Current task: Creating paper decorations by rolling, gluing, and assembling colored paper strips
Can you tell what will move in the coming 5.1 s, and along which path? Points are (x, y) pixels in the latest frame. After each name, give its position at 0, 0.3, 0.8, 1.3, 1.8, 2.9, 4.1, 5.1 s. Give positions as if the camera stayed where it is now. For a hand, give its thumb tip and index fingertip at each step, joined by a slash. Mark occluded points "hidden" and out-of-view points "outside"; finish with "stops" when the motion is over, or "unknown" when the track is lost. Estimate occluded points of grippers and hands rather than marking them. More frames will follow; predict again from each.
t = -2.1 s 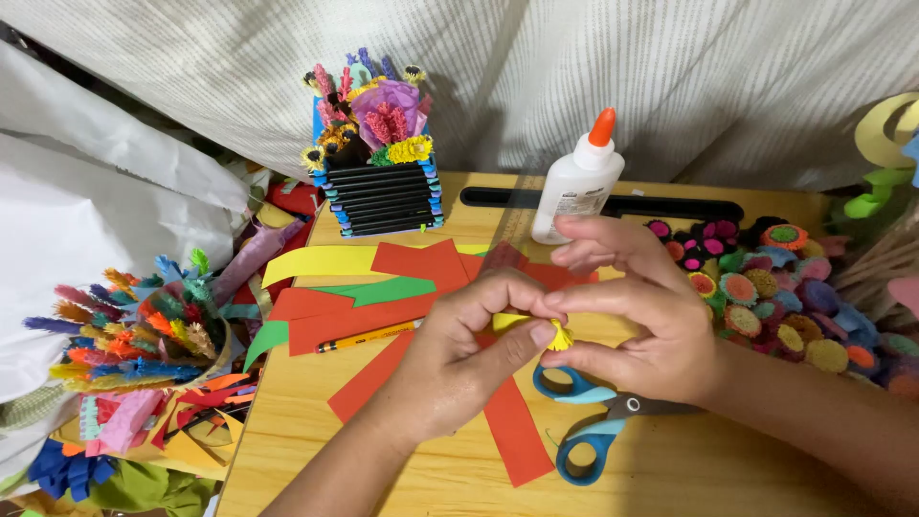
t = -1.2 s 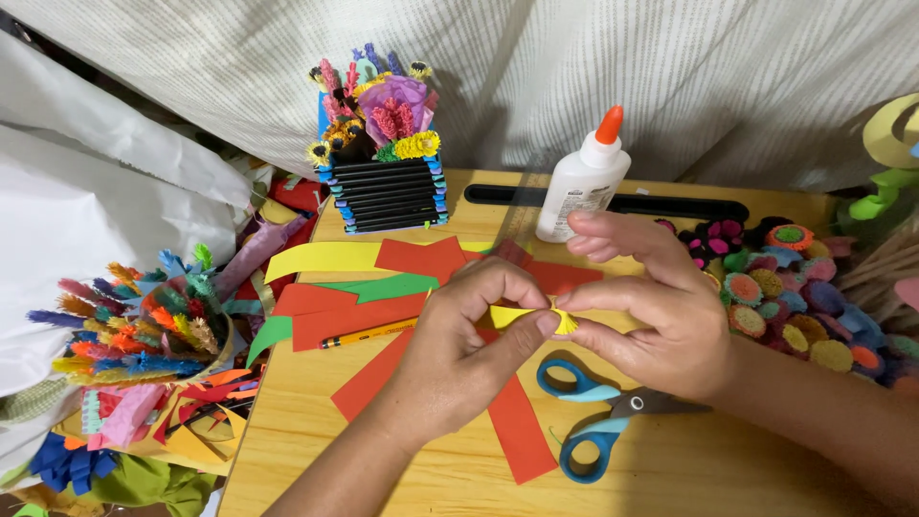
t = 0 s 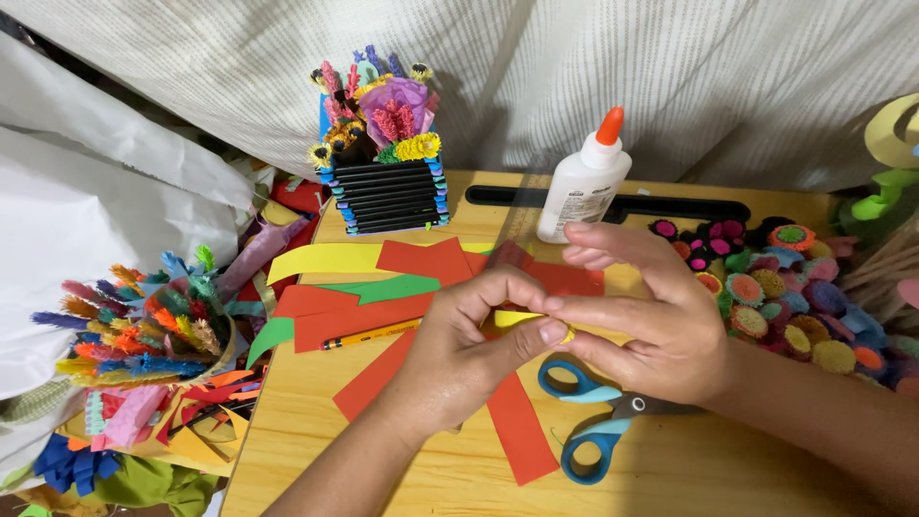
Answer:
right hand: (560, 330)/(552, 306) (560, 323)/(558, 302) (558, 335)/(556, 305) (557, 352)/(557, 298) (554, 311)/(552, 308) (557, 351)/(569, 287) (558, 343)/(556, 310) (554, 332)/(550, 312)

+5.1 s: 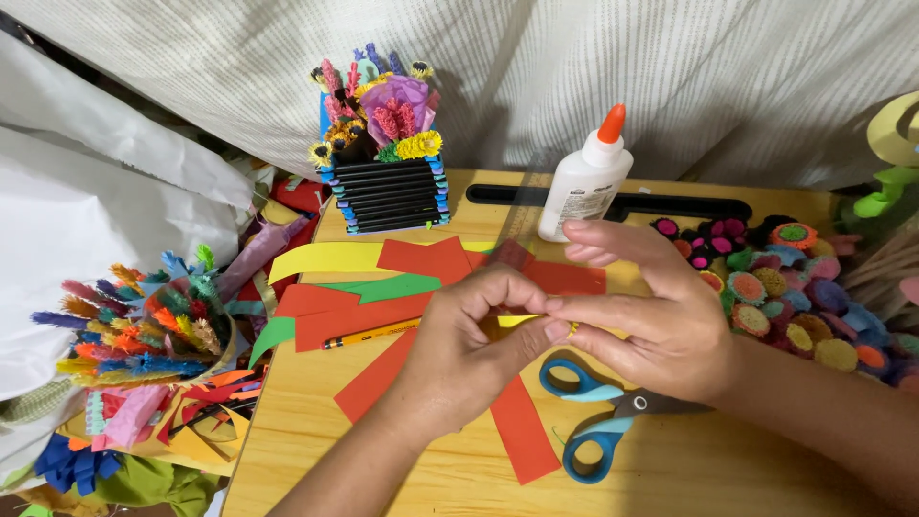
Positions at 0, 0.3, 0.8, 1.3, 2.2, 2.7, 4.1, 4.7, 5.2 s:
yellow fringed paper strip: (572, 329) (563, 322) (572, 340) (570, 336) (560, 328) (579, 357) (568, 337) (581, 353) (568, 333)
left hand: (565, 324)/(546, 319) (552, 318)/(542, 318) (562, 339)/(577, 316) (567, 331)/(554, 323) (550, 326)/(535, 330) (573, 348)/(579, 342) (551, 328)/(542, 333) (570, 347)/(592, 341) (565, 325)/(557, 321)
right hand: (557, 329)/(553, 309) (556, 323)/(555, 302) (568, 349)/(559, 315) (554, 337)/(549, 311) (556, 325)/(554, 307) (567, 362)/(572, 334) (568, 337)/(569, 316) (574, 359)/(575, 299) (561, 334)/(564, 313)

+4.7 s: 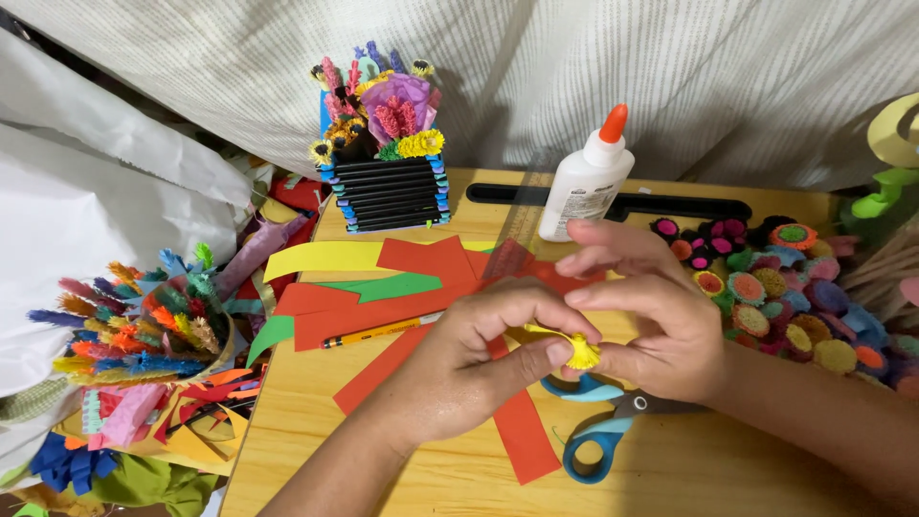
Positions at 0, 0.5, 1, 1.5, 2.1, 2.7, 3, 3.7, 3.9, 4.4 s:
yellow fringed paper strip: (582, 352) (568, 332) (565, 321) (569, 341) (570, 338) (566, 317) (566, 324) (574, 352) (571, 345) (574, 339)
left hand: (571, 346)/(593, 340) (566, 324)/(558, 320) (556, 321)/(543, 319) (562, 333)/(554, 328) (566, 333)/(563, 320) (556, 325)/(553, 308) (557, 320)/(548, 321) (565, 351)/(577, 332) (567, 345)/(571, 331) (572, 330)/(559, 323)
right hand: (574, 357)/(575, 298) (561, 333)/(564, 311) (556, 319)/(566, 302) (568, 346)/(565, 319) (562, 344)/(552, 308) (561, 322)/(565, 297) (560, 324)/(563, 304) (569, 357)/(572, 322) (567, 341)/(567, 313) (556, 329)/(561, 317)

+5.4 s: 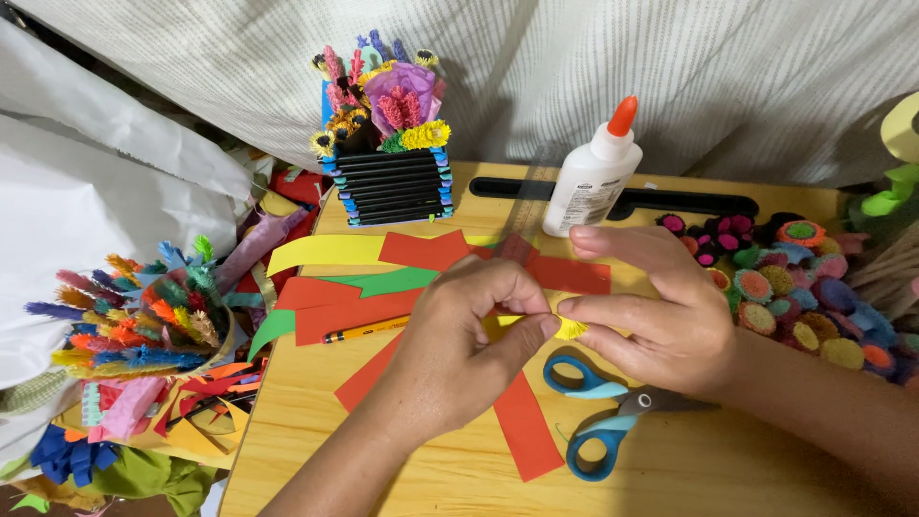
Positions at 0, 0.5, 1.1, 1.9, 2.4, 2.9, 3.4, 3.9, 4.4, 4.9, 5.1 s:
left hand: (555, 319)/(540, 327) (575, 335)/(587, 320) (566, 320)/(556, 319) (552, 315)/(543, 317) (567, 333)/(578, 317) (573, 319)/(559, 313) (556, 310)/(549, 313) (572, 335)/(579, 308) (571, 330)/(559, 316) (561, 320)/(552, 310) (554, 315)/(547, 311)
right hand: (567, 321)/(569, 311) (573, 351)/(580, 297) (555, 332)/(556, 306) (557, 321)/(562, 300) (571, 350)/(576, 313) (563, 319)/(565, 312) (565, 312)/(570, 292) (582, 344)/(571, 321) (570, 325)/(571, 307) (564, 310)/(567, 300) (566, 302)/(572, 295)

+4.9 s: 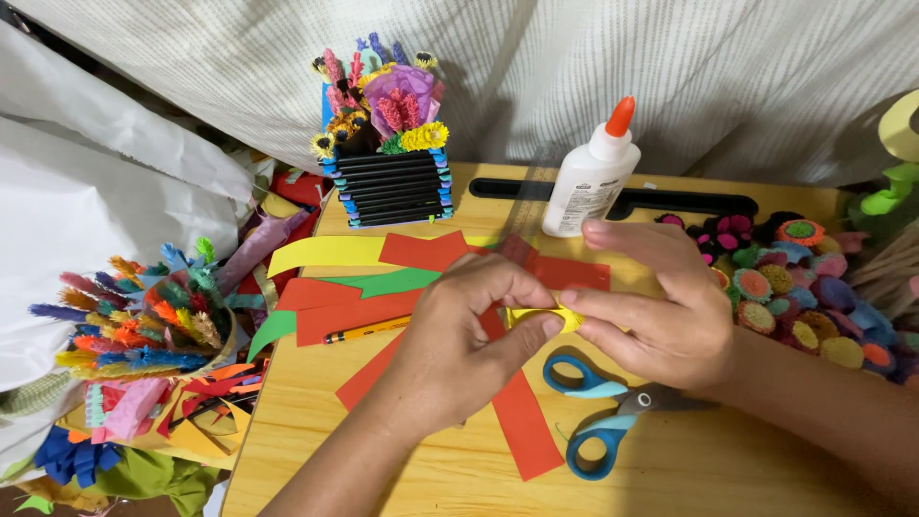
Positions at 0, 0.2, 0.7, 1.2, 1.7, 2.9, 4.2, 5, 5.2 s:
yellow fringed paper strip: (567, 320) (567, 314) (567, 325) (567, 330) (571, 331) (564, 309) (573, 303) (565, 298) (564, 301)
left hand: (561, 320)/(551, 311) (554, 316)/(547, 312) (557, 323)/(554, 321) (554, 320)/(545, 323) (563, 332)/(565, 322) (560, 308)/(550, 316) (560, 310)/(549, 309) (534, 293)/(540, 280) (537, 305)/(542, 291)
right hand: (564, 310)/(566, 301) (566, 302)/(571, 295) (564, 313)/(568, 305) (568, 322)/(568, 312) (569, 342)/(573, 299) (555, 329)/(562, 275) (577, 293)/(585, 284) stops

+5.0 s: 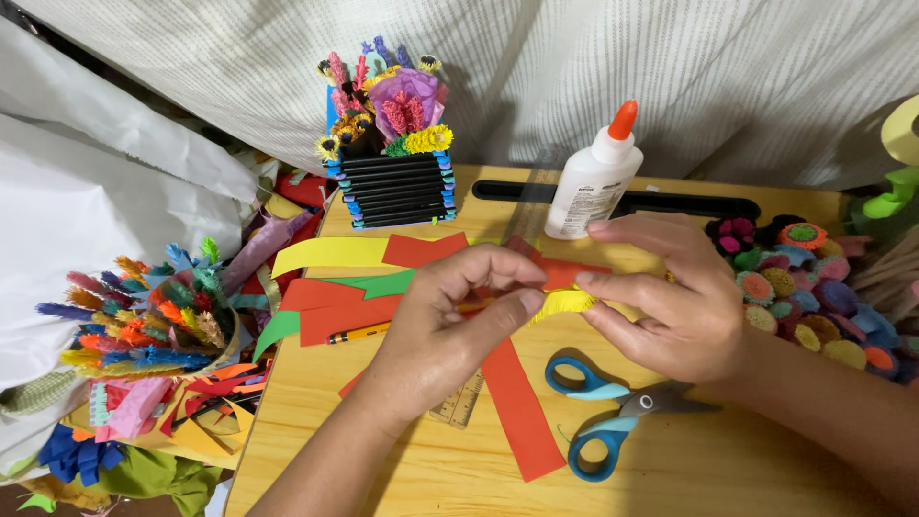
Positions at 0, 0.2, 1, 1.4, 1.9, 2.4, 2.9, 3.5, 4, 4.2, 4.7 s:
yellow fringed paper strip: (569, 302) (568, 305) (570, 311) (570, 320) (578, 341) (586, 350) (577, 338) (569, 317) (565, 323) (566, 332) (576, 345)
left hand: (537, 297)/(543, 284) (540, 308)/(545, 295) (564, 314)/(552, 300) (554, 315)/(547, 317) (570, 330)/(558, 330) (579, 346)/(587, 332) (571, 326)/(560, 321) (558, 321)/(538, 325) (550, 318)/(529, 328) (554, 321)/(530, 333) (566, 340)/(581, 319)
right hand: (579, 288)/(587, 283) (576, 293)/(584, 284) (568, 305)/(577, 293) (568, 309)/(575, 302) (585, 342)/(579, 319) (571, 362)/(582, 275) (572, 331)/(566, 316) (564, 313)/(568, 297) (564, 323)/(563, 306) (565, 336)/(564, 310) (578, 360)/(574, 313)

